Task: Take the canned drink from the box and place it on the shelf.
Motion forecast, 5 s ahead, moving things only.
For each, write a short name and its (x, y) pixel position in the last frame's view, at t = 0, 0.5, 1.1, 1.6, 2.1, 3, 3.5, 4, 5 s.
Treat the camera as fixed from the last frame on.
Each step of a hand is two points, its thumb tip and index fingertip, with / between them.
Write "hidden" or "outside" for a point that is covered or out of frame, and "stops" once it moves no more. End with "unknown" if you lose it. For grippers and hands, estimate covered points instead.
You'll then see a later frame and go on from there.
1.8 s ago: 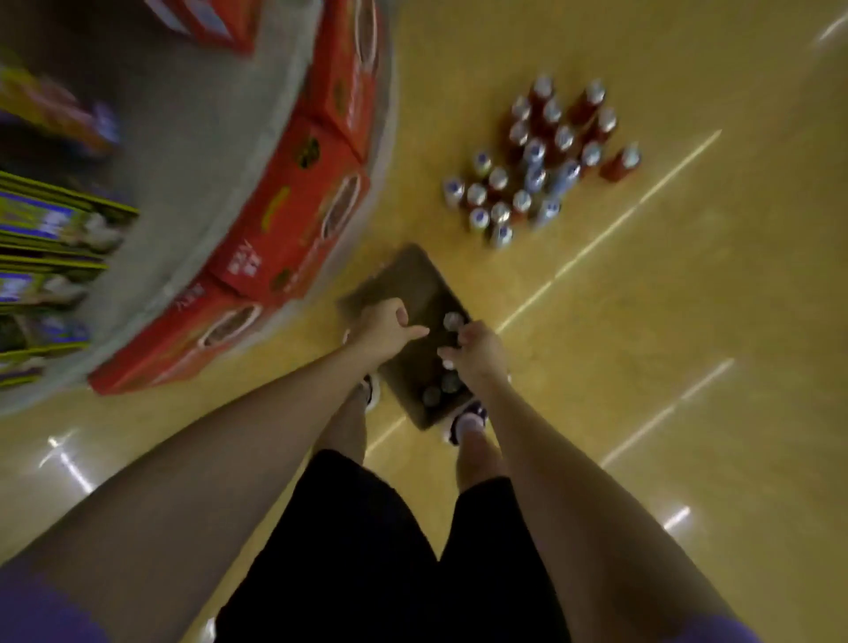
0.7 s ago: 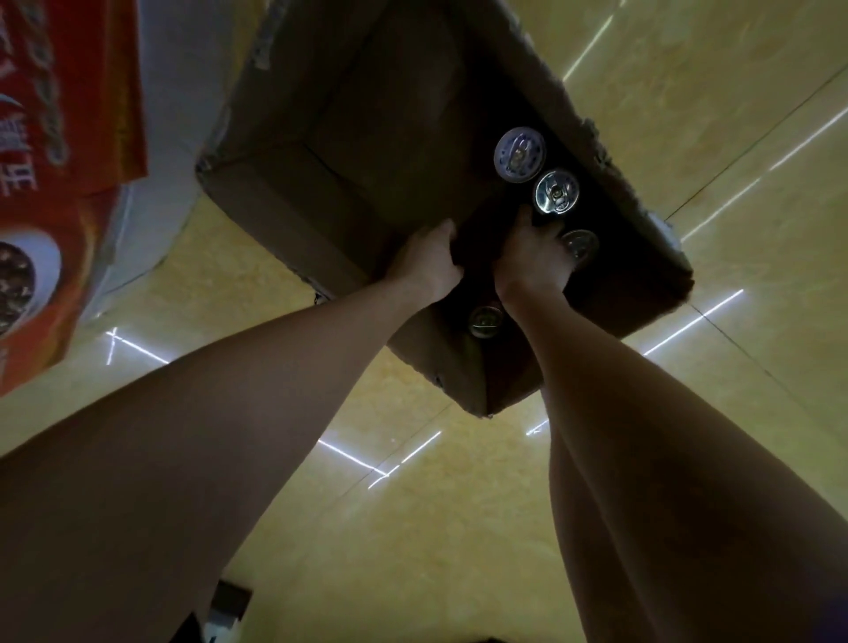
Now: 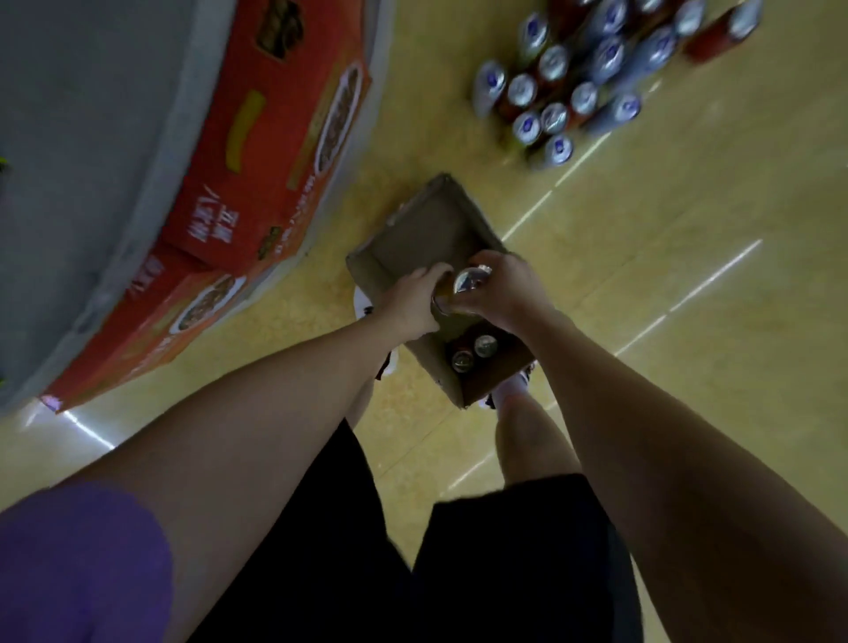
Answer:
gold drink can: (460, 286) (637, 2) hidden hidden hidden hidden hidden hidden hidden
left hand: (438, 331)/(452, 274) (557, 236)/outside unknown
right hand: (444, 304)/(467, 277) (747, 219)/outside unknown

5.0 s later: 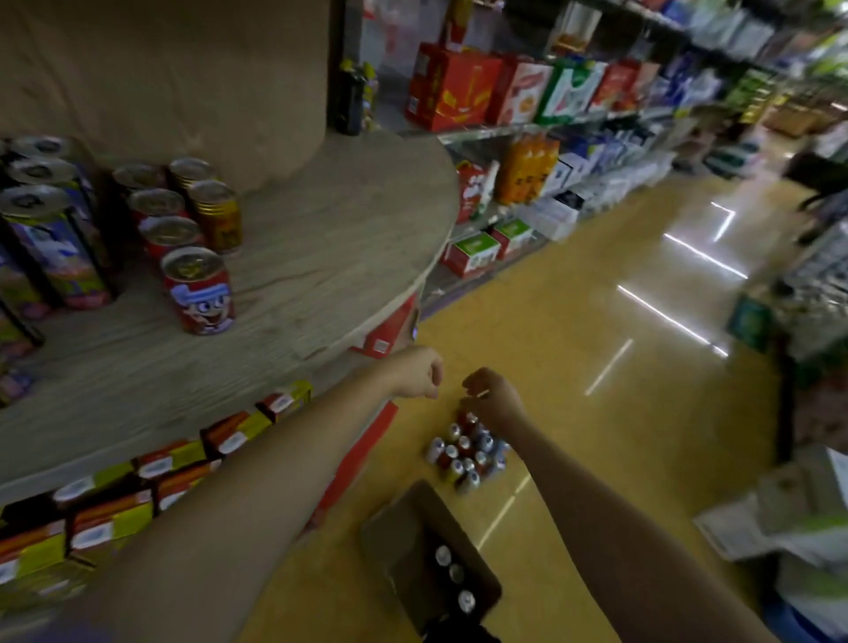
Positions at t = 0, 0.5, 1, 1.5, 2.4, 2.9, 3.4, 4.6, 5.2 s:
red cartoon-face drink can: hidden (434, 636) (434, 636) (434, 621) (435, 595) (447, 509) (479, 397) (290, 285) (244, 243)
left hand: (438, 393)/(436, 385) (476, 472)/(479, 464) (453, 567)/(448, 559) (440, 633)/(432, 628) (441, 609)/(425, 588) (456, 511)/(441, 496) (498, 371)/(471, 372) (317, 259)/(252, 258) (195, 207)/(225, 219)
right hand: (462, 408)/(465, 393) (509, 496)/(509, 483) (476, 562)/(475, 559) (454, 621)/(448, 616) (451, 598)/(445, 586) (456, 533)/(444, 506) (484, 431)/(468, 395) (282, 318)/(293, 276) (237, 276)/(252, 245)

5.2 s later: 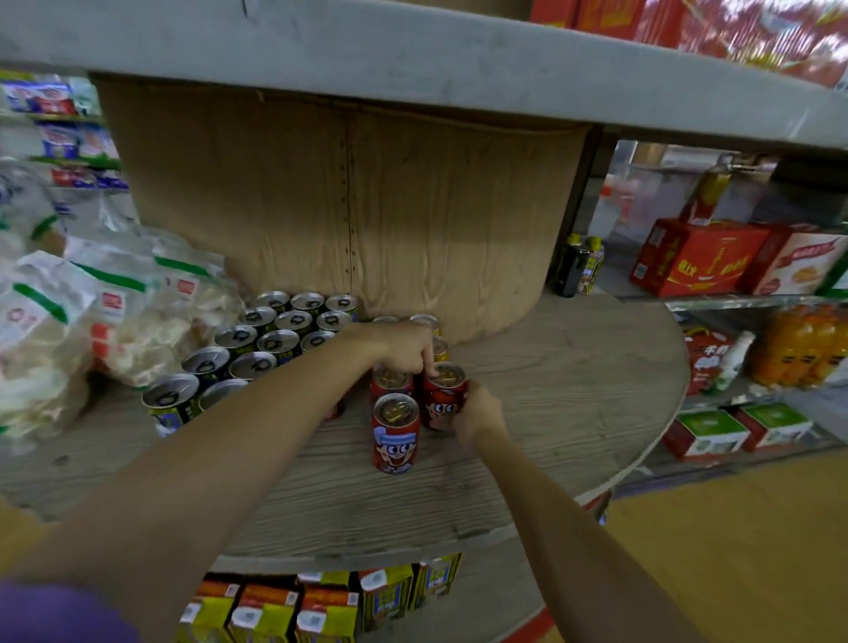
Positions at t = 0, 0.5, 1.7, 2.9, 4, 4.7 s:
left hand: (417, 362)/(436, 373) (419, 365)/(420, 377) outside outside outside outside
right hand: (430, 424)/(451, 397) (425, 418)/(449, 392) outside outside outside (760, 629)/(739, 592)

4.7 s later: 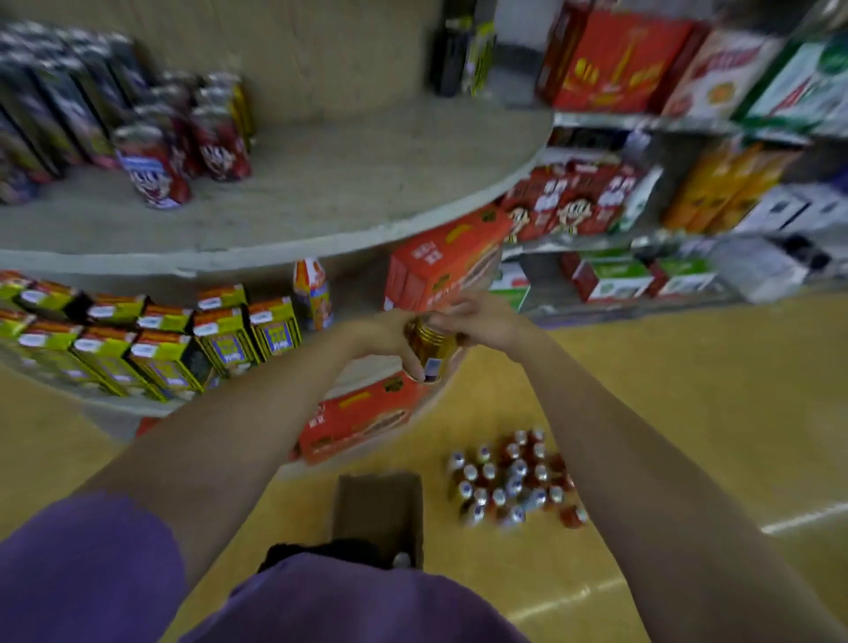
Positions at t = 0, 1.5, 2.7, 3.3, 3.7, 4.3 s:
gold drink can: (432, 347) (162, 149) (198, 170) (208, 166) stops
left hand: (417, 382)/(434, 345) (200, 130)/(171, 127) (195, 168)/(194, 145) (276, 157)/(281, 155) (406, 309)/(418, 311) (379, 497)/(382, 489)
right hand: (427, 318)/(444, 309) (185, 204)/(205, 161) (224, 206)/(237, 192) (324, 202)/(321, 192) (447, 328)/(457, 315) (401, 529)/(403, 523)

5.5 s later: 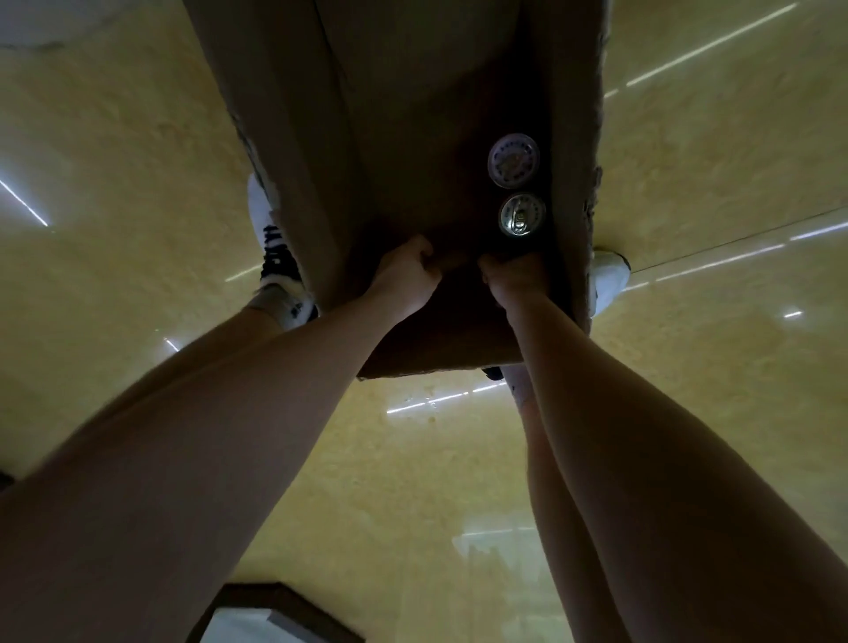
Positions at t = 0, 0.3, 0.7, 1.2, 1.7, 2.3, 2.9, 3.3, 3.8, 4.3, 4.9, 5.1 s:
gold drink can: (451, 305) (451, 281) (405, 234) hidden hidden hidden hidden hidden hidden hidden hidden hidden
left hand: (433, 268)/(434, 251) (420, 293)/(431, 216) (387, 310)/(380, 209) unknown
right hand: (478, 256)/(500, 259) (440, 263)/(463, 266) (456, 202)/(443, 220) unknown

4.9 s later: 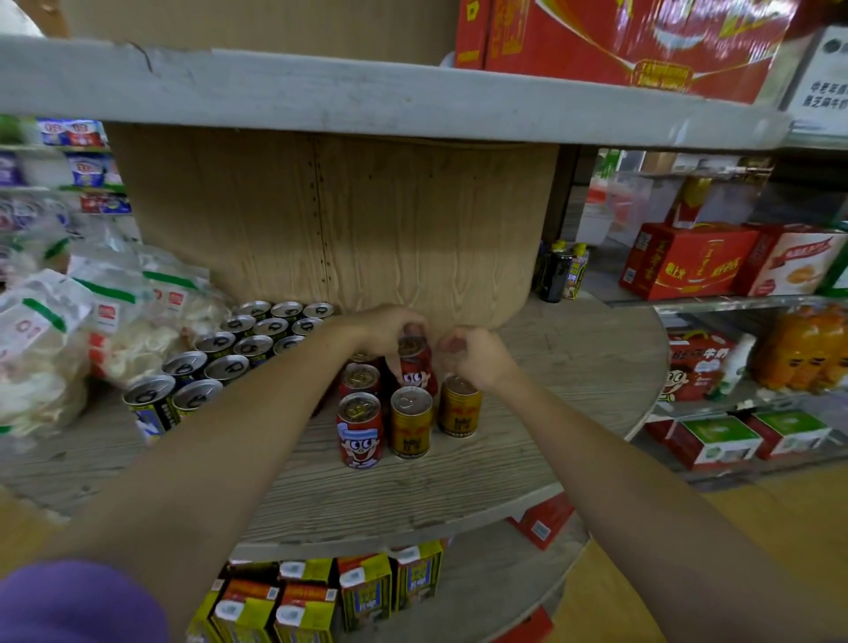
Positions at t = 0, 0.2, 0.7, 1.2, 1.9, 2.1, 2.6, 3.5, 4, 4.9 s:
red cartoon-face drink can: (415, 363) (404, 343) (357, 423) (352, 496) (350, 482) stops
gold drink can: (411, 422) (411, 422) (411, 422) (411, 422) (411, 422) (409, 426) (410, 428) (405, 387) (406, 382) hidden
gold drink can: (460, 406) (460, 406) (460, 406) (460, 406) (460, 406) (458, 408) (460, 424) (417, 423) (414, 425) (411, 433)
left hand: (399, 375)/(424, 339) (395, 349)/(418, 311) (339, 434)/(364, 382) (333, 501)/(368, 448) (399, 410)/(408, 391) (409, 421)/(416, 398) (407, 423)/(420, 407) (402, 385)/(403, 380) (399, 372)/(411, 371) (492, 393)/(493, 387)
right hand: (444, 363)/(440, 352) (417, 355)/(429, 334) (373, 452)/(389, 429) (391, 476)/(407, 466) (451, 395)/(466, 366) (467, 402)/(463, 378) (451, 418)/(464, 388) (419, 426)/(424, 392) (417, 430)/(419, 404) (525, 431)/(531, 415)

